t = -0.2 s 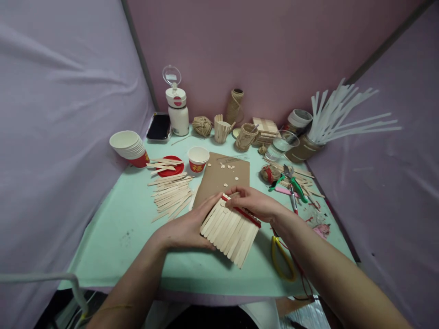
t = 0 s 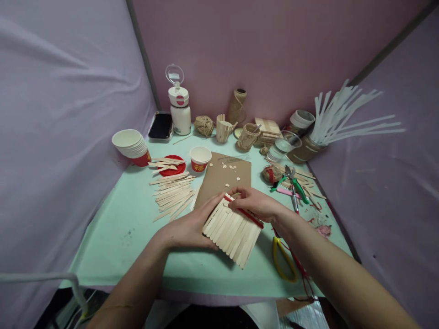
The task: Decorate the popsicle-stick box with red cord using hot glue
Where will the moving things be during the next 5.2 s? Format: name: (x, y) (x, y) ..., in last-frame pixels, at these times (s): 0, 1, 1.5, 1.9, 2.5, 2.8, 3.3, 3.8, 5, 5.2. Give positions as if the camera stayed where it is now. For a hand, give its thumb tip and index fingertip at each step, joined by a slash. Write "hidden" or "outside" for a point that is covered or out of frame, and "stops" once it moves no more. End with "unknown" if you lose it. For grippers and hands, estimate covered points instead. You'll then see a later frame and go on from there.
small wooden heart piece: (234, 166) (234, 166) (234, 166) (234, 166) (234, 166) (232, 166) (228, 166) (222, 178) (213, 179) (213, 181)
left hand: (220, 252)/(227, 192) (222, 252)/(227, 191) (221, 251)/(224, 191) (214, 244)/(216, 187) (211, 176)/(213, 178) (211, 177)/(213, 181) (211, 177)/(213, 181) (218, 182)/(219, 177) (211, 178)/(213, 182) (212, 181)/(213, 184)
right hand: (228, 207)/(228, 197) (232, 206)/(229, 196) (232, 205)/(230, 193) (258, 195)/(256, 192) (244, 168)/(241, 168) (231, 165)/(230, 166) (231, 167)/(229, 167) (223, 177)/(225, 172) (214, 175)/(214, 182) (214, 176)/(214, 183)

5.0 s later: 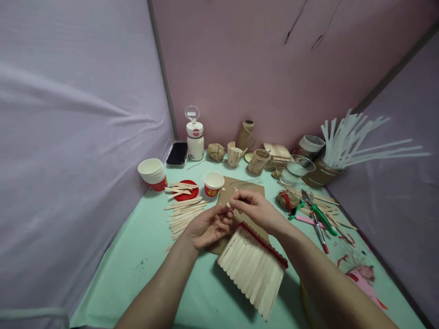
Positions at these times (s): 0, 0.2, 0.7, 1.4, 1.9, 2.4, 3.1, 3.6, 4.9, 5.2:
small wooden heart piece: (228, 206) (228, 208) (228, 208) (229, 206) (228, 210) (232, 210) (221, 203) (222, 206) (235, 221) (234, 222)
pink hot glue gun: (364, 285) (364, 285) (364, 285) (364, 285) (364, 285) (364, 285) (369, 295) (422, 303) (280, 265) (279, 265)
left hand: (226, 204)/(228, 209) (227, 207)/(228, 210) (227, 208)/(228, 210) (230, 203)/(229, 211) (229, 206)/(230, 208) (230, 211)/(230, 206) (216, 206)/(220, 199) (222, 209)/(220, 203) (236, 221)/(237, 211) (235, 223)/(237, 211)
right hand: (229, 202)/(230, 209) (230, 203)/(230, 210) (230, 202)/(230, 211) (230, 201)/(231, 209) (230, 205)/(231, 211) (234, 204)/(230, 206) (367, 300)/(374, 294) (411, 306)/(409, 304) (285, 290)/(274, 266) (282, 290)/(273, 266)

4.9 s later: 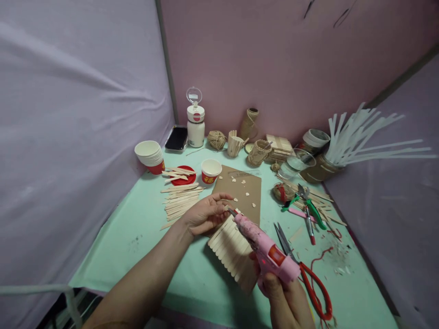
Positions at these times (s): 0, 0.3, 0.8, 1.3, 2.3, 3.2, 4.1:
pink hot glue gun: (266, 250) (265, 250) (266, 251) (266, 250) (261, 254) (379, 287) (359, 295)
left hand: (228, 208)/(231, 198) (227, 209)/(231, 199) (228, 209)/(231, 199) (227, 210)/(231, 199) (230, 211)/(232, 199) (233, 225)/(239, 214) (231, 222)/(236, 213)
right hand: (268, 272)/(260, 251) (265, 272)/(259, 251) (266, 270)/(260, 251) (264, 269)/(257, 254) (257, 270)/(251, 253) (362, 292)/(358, 290) (350, 284)/(362, 272)

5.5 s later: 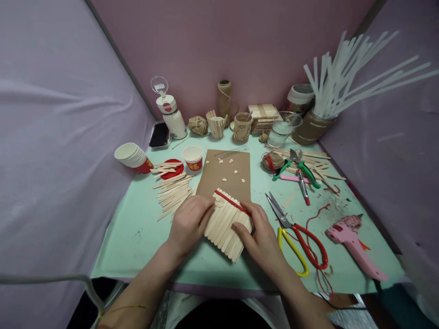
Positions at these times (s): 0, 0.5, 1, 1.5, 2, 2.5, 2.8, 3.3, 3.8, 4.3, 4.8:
left hand: (212, 208)/(217, 202) (215, 231)/(218, 210) (215, 237)/(217, 210) (217, 237)/(219, 209) (216, 232)/(219, 210) (216, 233)/(218, 210) (217, 233)/(218, 208) (216, 234)/(217, 209) (222, 249)/(204, 206) stops
right hand: (237, 221)/(239, 204) (238, 212)/(241, 198) (225, 194)/(221, 190) (223, 200)/(218, 190) (222, 203)/(217, 190) (216, 206)/(217, 191) stops

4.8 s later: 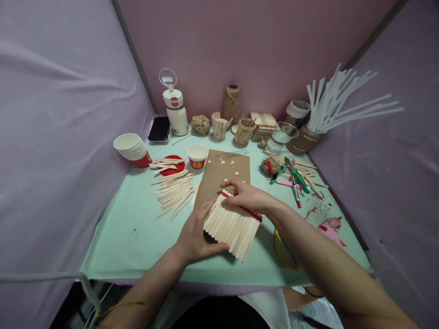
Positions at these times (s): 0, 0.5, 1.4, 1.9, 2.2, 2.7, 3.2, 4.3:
left hand: (228, 247)/(214, 203) (228, 247)/(214, 203) (219, 242)/(208, 203) (182, 223)/(187, 232) (186, 218)/(188, 234) (189, 218)/(192, 223) (189, 219)/(192, 219) (187, 221)/(190, 228)
right hand: (222, 204)/(220, 188) (221, 202)/(220, 187) (233, 190)/(235, 179) (262, 258)/(260, 257) (247, 255)/(245, 259) (247, 259)/(248, 263) (247, 255)/(244, 259) (245, 254)/(242, 256)

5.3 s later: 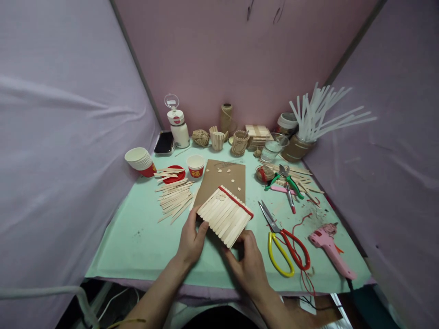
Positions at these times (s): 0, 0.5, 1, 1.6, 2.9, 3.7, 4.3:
left hand: (206, 220)/(205, 206) (214, 213)/(211, 201) (209, 213)/(204, 199) (199, 209)/(202, 204) (195, 208)/(195, 202) (198, 208)/(198, 203) (197, 209)/(199, 205)
right hand: (227, 246)/(232, 240) (230, 239)/(235, 238) (232, 244)/(243, 241) (279, 249)/(284, 242) (286, 182)/(291, 179) (284, 232)/(287, 233) (280, 248)/(287, 250)

